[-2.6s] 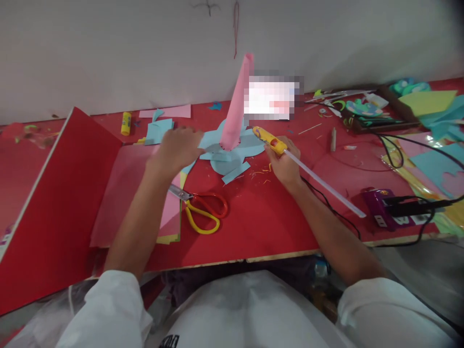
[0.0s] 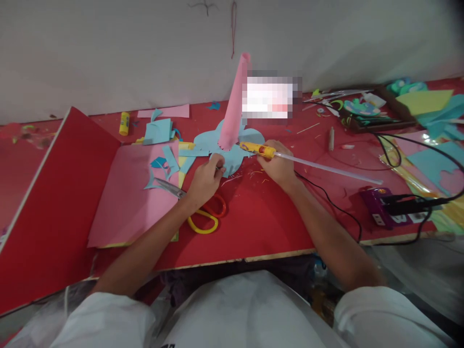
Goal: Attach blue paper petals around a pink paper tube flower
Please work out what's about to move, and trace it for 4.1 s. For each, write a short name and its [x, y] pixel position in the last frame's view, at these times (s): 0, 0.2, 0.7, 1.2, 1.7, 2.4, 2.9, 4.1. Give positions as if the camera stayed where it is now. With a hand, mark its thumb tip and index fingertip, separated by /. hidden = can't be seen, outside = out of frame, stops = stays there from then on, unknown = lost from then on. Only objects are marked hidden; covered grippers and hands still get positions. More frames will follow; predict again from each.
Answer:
yellow hot glue gun: [260, 150] [259, 150] [249, 157] [251, 155] [246, 157] [243, 156] [249, 155] [252, 151]
right hand: [260, 153]/[260, 153] [259, 155]/[259, 153] [253, 161]/[252, 159] [255, 158]/[254, 157] [251, 159]/[251, 158] [249, 160]/[249, 158] [253, 160]/[252, 156] [256, 157]/[254, 154]

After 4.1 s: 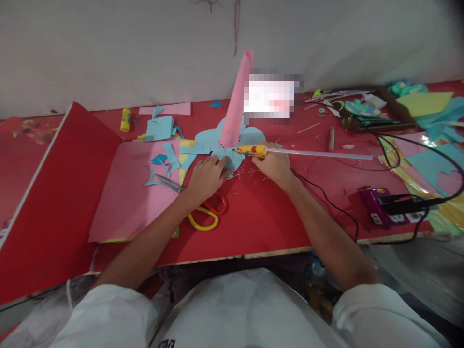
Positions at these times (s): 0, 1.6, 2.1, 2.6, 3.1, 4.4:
yellow hot glue gun: [253, 150] [272, 142] [274, 142] [278, 141] stops
pink paper tube flower with blue petals: [231, 127] [233, 125] [229, 120] [222, 114] [210, 107] [232, 129]
light blue paper strip: [228, 162] [229, 164] [232, 164] [232, 164] [234, 151] [254, 154]
left hand: [227, 171]/[227, 159] [229, 125]/[222, 102] [235, 106]/[229, 101] [225, 96]/[215, 90] [214, 80]/[196, 82] [241, 120]/[231, 103]
right hand: [257, 155]/[255, 153] [270, 145]/[269, 147] [271, 145]/[272, 148] [274, 144]/[275, 148] [274, 146]/[274, 147] [273, 143]/[275, 143]

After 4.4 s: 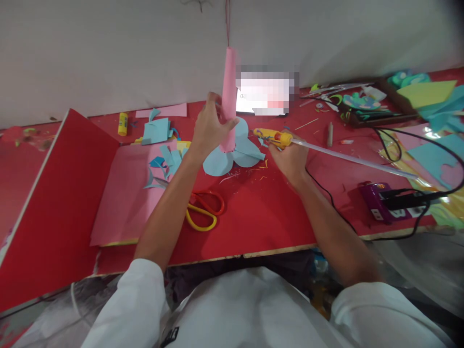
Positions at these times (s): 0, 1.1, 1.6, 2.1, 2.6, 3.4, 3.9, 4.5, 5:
yellow hot glue gun: [275, 137] [263, 147] [261, 147] [259, 149] [252, 155] [255, 153] [258, 150] [262, 148] [262, 148]
light blue paper strip: [251, 153] [248, 135] stops
light blue paper strip: [166, 155] [166, 155] [172, 155] [177, 155] [182, 158] [208, 174] [203, 148] [229, 147] [237, 160]
left hand: [236, 120]/[225, 103] [231, 125]/[220, 102] [185, 147]/[180, 141] [182, 159]/[175, 152] [177, 141]/[176, 143] [213, 158]/[210, 160] [206, 151]/[203, 153] [224, 147]/[226, 147] [232, 168]/[234, 170]
right hand: [270, 141]/[272, 141] [262, 150]/[264, 149] [260, 152]/[262, 151] [259, 153]/[260, 153] [254, 157]/[256, 156] [258, 156]/[259, 156] [258, 154]/[260, 154] [262, 152]/[264, 153] [261, 151]/[264, 153]

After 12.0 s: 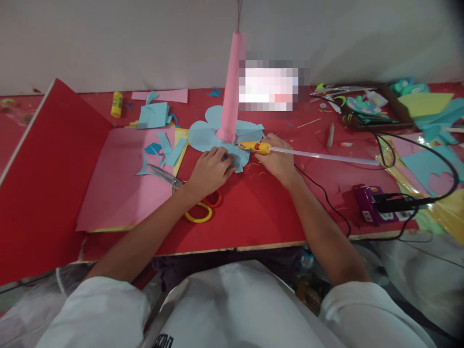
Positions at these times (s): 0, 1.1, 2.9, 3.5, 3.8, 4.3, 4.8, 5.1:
yellow hot glue gun: [256, 147] [267, 138] [254, 147] [252, 150] [252, 150] [246, 151] [249, 150] [251, 148]
light blue paper strip: [236, 159] [236, 160] [252, 133] stops
light blue paper strip: [175, 152] [175, 152] [175, 152] [155, 119] [200, 138] [212, 152] [215, 153] [216, 149]
dark blue paper scrap: [153, 149] [153, 149] hidden [148, 126] [160, 136] [178, 152] stops
left hand: [233, 168]/[232, 161] [240, 88]/[239, 71] [176, 143]/[164, 131] [163, 116]/[158, 120] [206, 136]/[195, 134] [212, 143]/[212, 144] [207, 150]/[214, 144] [211, 148]/[212, 145]
right hand: [256, 150]/[260, 153] [265, 138]/[265, 142] [258, 149]/[256, 150] [256, 150]/[254, 152] [254, 150]/[253, 153] [247, 152]/[251, 154] [252, 152]/[254, 153] [255, 152]/[256, 153]

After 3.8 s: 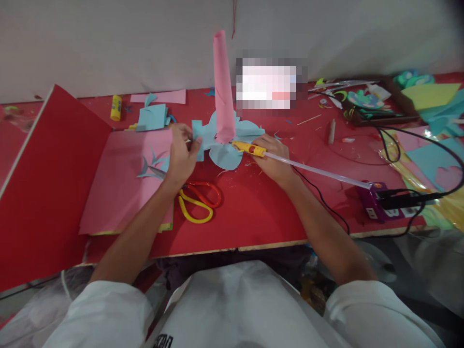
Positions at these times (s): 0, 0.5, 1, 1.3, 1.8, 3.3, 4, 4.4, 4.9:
light blue paper strip: [198, 139] [210, 152] [214, 154] [215, 149] [206, 139] [231, 153] [229, 161] stops
dark blue paper scrap: [158, 138] [177, 153] stops
left hand: [204, 137]/[193, 135] [211, 144]/[210, 144] [206, 151]/[212, 145] [210, 149]/[210, 145] [209, 142]/[204, 146] [222, 162]/[226, 163] [227, 167]/[228, 164] stops

